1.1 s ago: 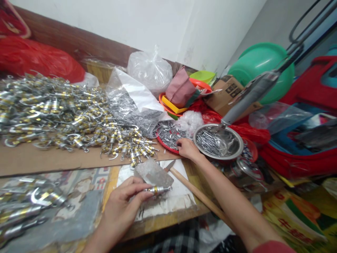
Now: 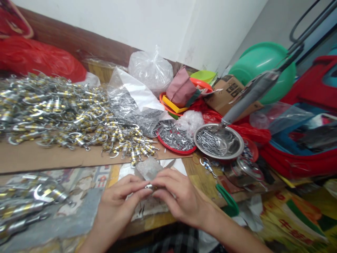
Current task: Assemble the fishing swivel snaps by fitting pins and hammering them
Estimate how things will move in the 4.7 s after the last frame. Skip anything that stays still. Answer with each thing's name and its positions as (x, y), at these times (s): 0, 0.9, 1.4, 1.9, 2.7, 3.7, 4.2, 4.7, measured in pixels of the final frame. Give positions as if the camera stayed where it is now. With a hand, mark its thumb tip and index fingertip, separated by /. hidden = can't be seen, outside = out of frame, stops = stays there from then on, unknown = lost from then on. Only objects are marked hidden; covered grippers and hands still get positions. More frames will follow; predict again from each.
small hammer with wooden handle: (199, 193) (199, 193) (199, 193) (199, 193) (199, 193) (195, 198) (196, 188) (188, 187)
silver and gold swivel snap with hook: (151, 187) (152, 189) (151, 190) (150, 190) (149, 190) (152, 191) (118, 194) (76, 197)
left hand: (149, 188)/(154, 187) (153, 189)/(143, 168) (154, 188)/(142, 165) stops
right hand: (157, 192)/(152, 186) (171, 160)/(167, 158) (180, 142)/(177, 140) (159, 184)/(151, 187) (149, 184)/(142, 168) (191, 200)/(174, 183) (191, 188)/(187, 174) (181, 161)/(177, 160)

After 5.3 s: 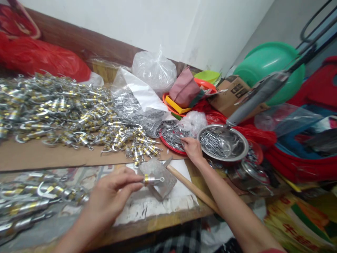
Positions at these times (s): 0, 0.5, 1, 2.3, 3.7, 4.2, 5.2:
small hammer with wooden handle: (193, 188) (193, 188) (193, 188) (193, 188) (193, 188) (193, 188) (202, 188)
silver and gold swivel snap with hook: (148, 180) (150, 185) (155, 189) (153, 190) (153, 193) (152, 193) (156, 196)
left hand: (140, 182)/(143, 181) (151, 189)/(150, 169) (152, 193)/(154, 195) (152, 187)/(141, 165) (154, 189)/(144, 163) stops
right hand: (182, 141)/(178, 140) (154, 185)/(152, 186) (160, 197)/(157, 188) (164, 176)/(161, 179) (153, 178)/(149, 176) (156, 182)/(152, 177) (196, 188)/(190, 173)

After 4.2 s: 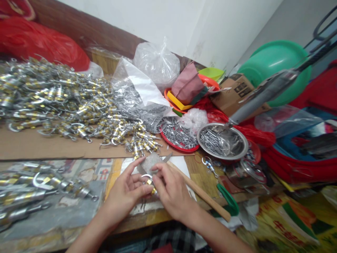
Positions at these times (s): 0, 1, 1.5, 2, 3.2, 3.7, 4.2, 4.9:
small hammer with wooden handle: (195, 187) (203, 184) (203, 197) (194, 181) (196, 185) stops
silver and gold swivel snap with hook: (152, 188) (155, 190) (155, 189) (156, 183) (155, 182) (163, 183) (159, 183) (158, 190)
left hand: (155, 184)/(144, 159) (155, 184)/(144, 159) (155, 184)/(143, 159) (153, 182)/(152, 181) (154, 184)/(153, 163) (155, 185)/(160, 186) (155, 184)/(158, 187) (157, 182)/(148, 163)
right hand: (156, 176)/(152, 171) (195, 184)/(190, 170) (202, 205)/(190, 189) (187, 168)/(182, 165) (162, 166)/(158, 166) (162, 188)/(163, 172) (171, 191)/(159, 189) (186, 143)/(183, 141)

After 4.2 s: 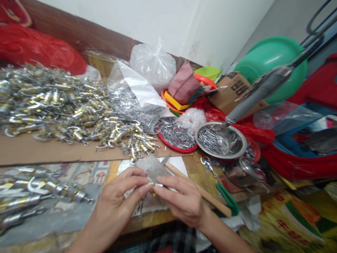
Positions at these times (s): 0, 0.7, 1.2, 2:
silver and gold swivel snap with hook: (154, 185) (153, 192) (151, 190) (151, 189)
left hand: (150, 186)/(153, 189) (152, 184)/(144, 165) (148, 183)/(139, 161) (149, 183)/(140, 162)
right hand: (166, 193)/(154, 191) (184, 144)/(181, 141) (185, 144)/(180, 140) (150, 180)/(145, 181)

